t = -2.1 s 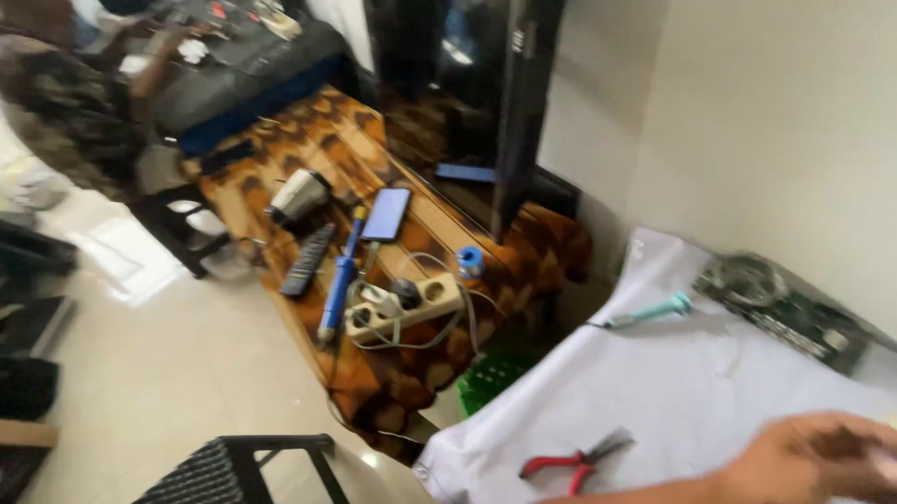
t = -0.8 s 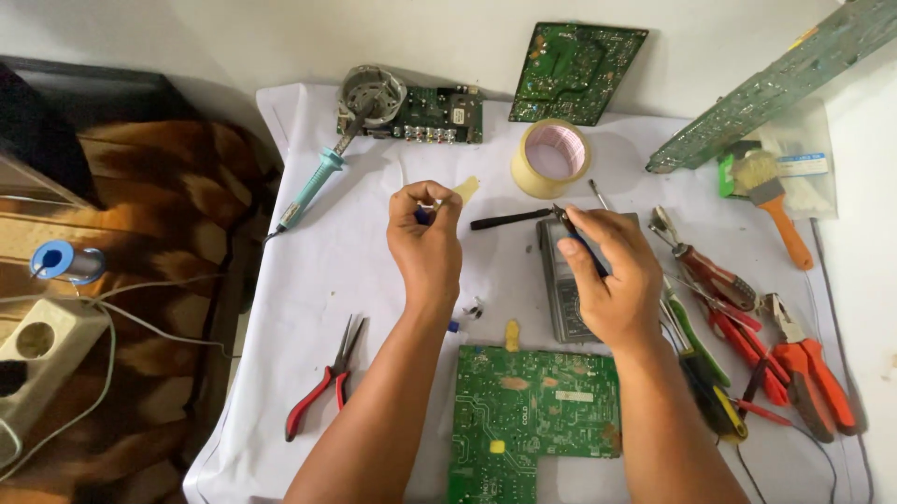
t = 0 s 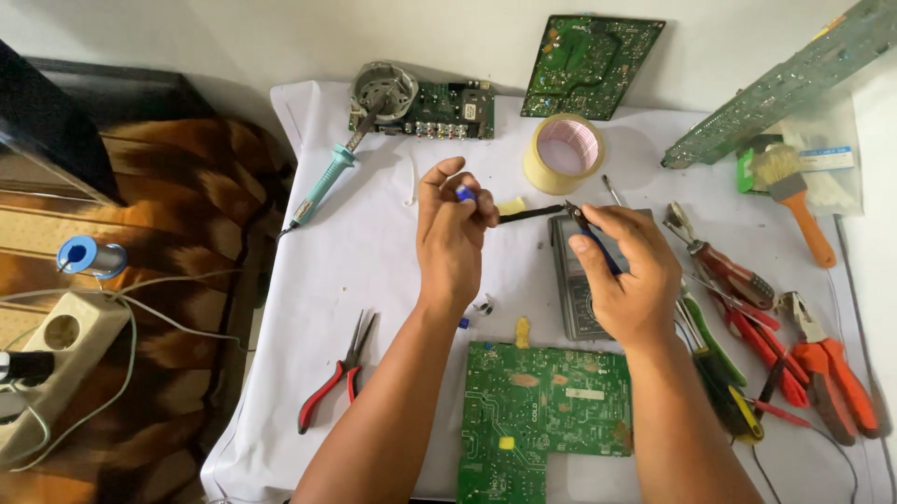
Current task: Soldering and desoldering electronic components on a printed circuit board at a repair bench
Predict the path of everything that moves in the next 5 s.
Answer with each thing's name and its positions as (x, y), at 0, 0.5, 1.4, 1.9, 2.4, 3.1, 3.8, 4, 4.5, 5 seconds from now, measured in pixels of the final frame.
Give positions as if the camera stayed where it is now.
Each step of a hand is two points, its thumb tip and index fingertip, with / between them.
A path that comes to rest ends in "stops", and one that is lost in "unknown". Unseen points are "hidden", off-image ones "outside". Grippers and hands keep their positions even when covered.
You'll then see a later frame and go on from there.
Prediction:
blue-handled cutters: (590, 237) (596, 240) (597, 245) (610, 246) (639, 234) (601, 239) (529, 275) (516, 282) stops
blue capacitor: (467, 195) (532, 205) (542, 213) (536, 223) (533, 218) (474, 189) (474, 187) (498, 191) (496, 193) (348, 178)
left hand: (472, 201)/(463, 164) (527, 210)/(527, 186) (526, 207)/(527, 202) (527, 225)/(516, 214) (527, 223)/(537, 204) (483, 194)/(471, 180) (482, 187)/(468, 182) (504, 195)/(487, 180) (498, 200)/(486, 189) (384, 183)/(359, 162)
right hand: (576, 233)/(586, 207) (577, 238)/(598, 205) (572, 241)/(591, 212) (579, 246)/(596, 217) (607, 232)/(623, 205) (575, 255)/(597, 221) (506, 285)/(521, 243) (500, 298)/(510, 254) (500, 294)/(510, 250) (495, 293)/(513, 246)

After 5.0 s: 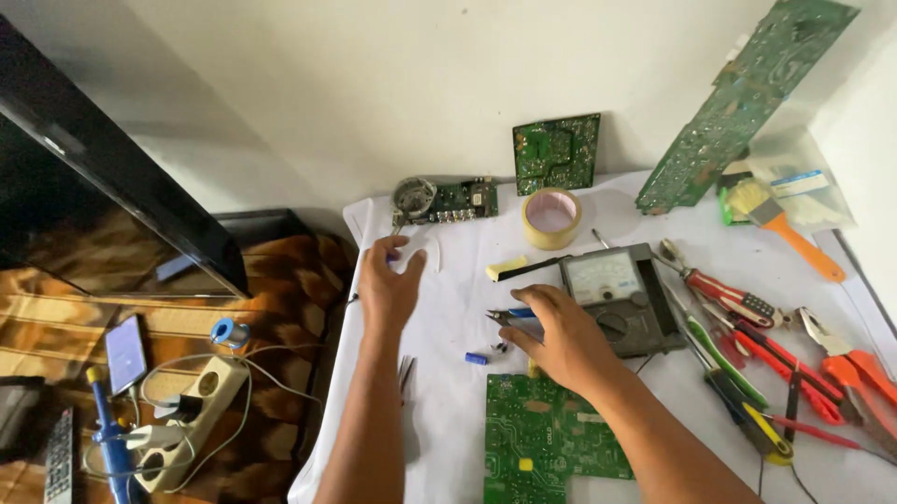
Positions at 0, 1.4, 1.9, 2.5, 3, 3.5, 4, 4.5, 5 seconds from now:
blue-handled cutters: (516, 318) (515, 368) stops
blue capacitor: (391, 256) hidden hidden outside outside outside outside outside outside

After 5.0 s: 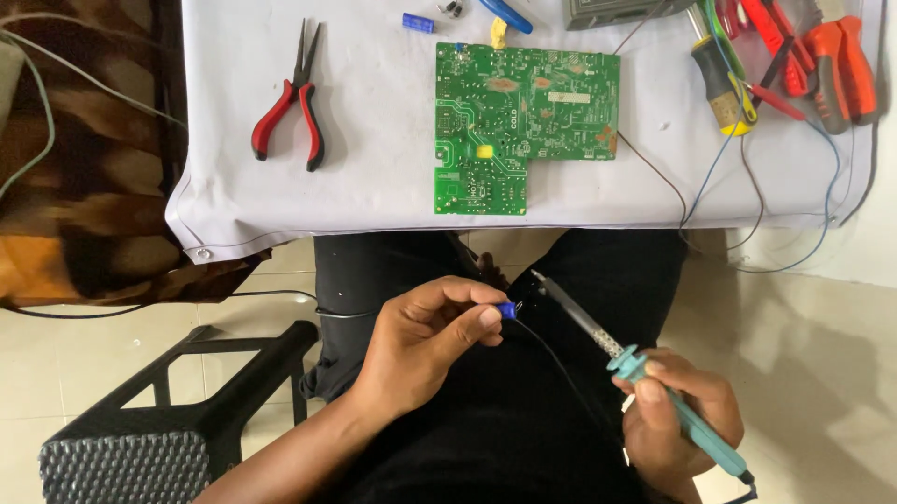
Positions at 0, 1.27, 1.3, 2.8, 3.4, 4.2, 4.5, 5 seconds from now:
teal soldering iron: (628, 365) (656, 398) (653, 400) (650, 400) (633, 373) (650, 381) (651, 405) (643, 403)
right hand: (658, 389)/(667, 377) (690, 422)/(698, 403) (688, 424)/(696, 406) (684, 428)/(690, 409) (668, 400)/(675, 390) (679, 406)/(686, 394) (688, 436)/(693, 413) (674, 430)/(683, 411)

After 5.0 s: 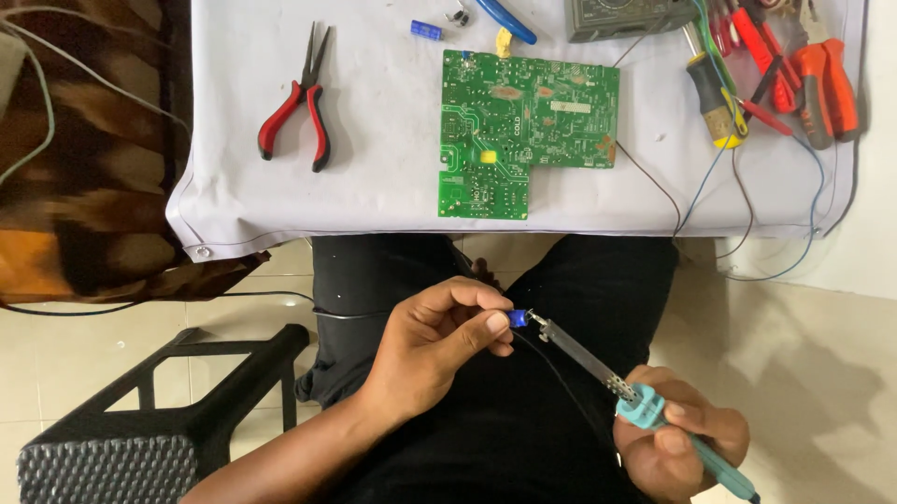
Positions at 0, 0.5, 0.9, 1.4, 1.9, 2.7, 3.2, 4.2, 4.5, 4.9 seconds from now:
teal soldering iron: (641, 406) (641, 403) (640, 403) (640, 402) (651, 386) (642, 401) (631, 391) (636, 398) (625, 365) (653, 384)
blue capacitor: (517, 319) (516, 318) (515, 317) (516, 317) (517, 316) (513, 309) (512, 309) (513, 309) (511, 307) (506, 300)
left hand: (499, 320)/(505, 308) (498, 321)/(503, 308) (500, 323)/(502, 310) (500, 322)/(502, 310) (500, 323)/(500, 311) (502, 320)/(496, 308) (501, 319)/(496, 308) (498, 314)/(493, 304) (492, 308)/(489, 301) (487, 296)/(489, 301)
right hand: (670, 432)/(679, 414) (669, 430)/(680, 412) (669, 428)/(677, 411) (668, 430)/(678, 410) (679, 401)/(684, 400) (669, 434)/(677, 412) (655, 412)/(661, 395) (665, 429)/(671, 406) (644, 381)/(653, 373) (678, 395)/(678, 400)

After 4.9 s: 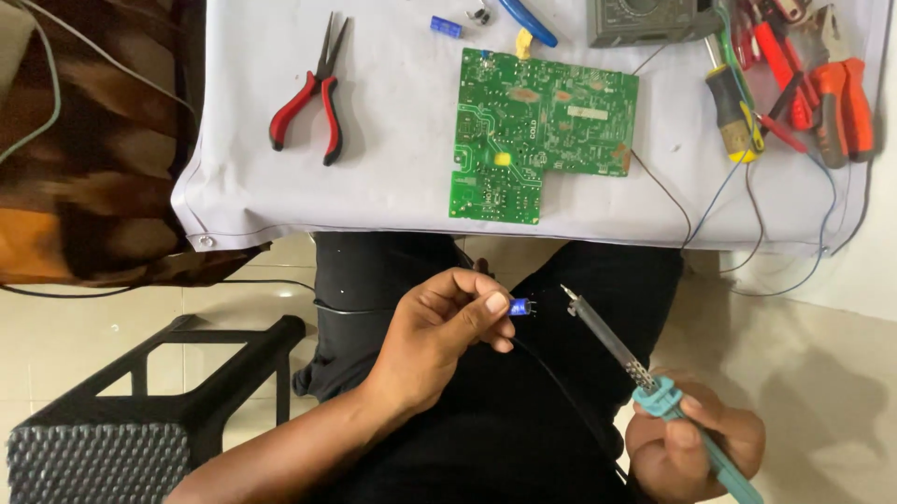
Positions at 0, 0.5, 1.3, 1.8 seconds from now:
teal soldering iron: (659, 398) (656, 403) (651, 401) (638, 401)
left hand: (500, 302)/(500, 307) (506, 312)/(490, 315) (505, 306)/(510, 283) (511, 315)/(508, 297)
right hand: (684, 410)/(684, 415) (689, 433)/(693, 415) (685, 432)/(689, 412) (666, 433)/(674, 408)

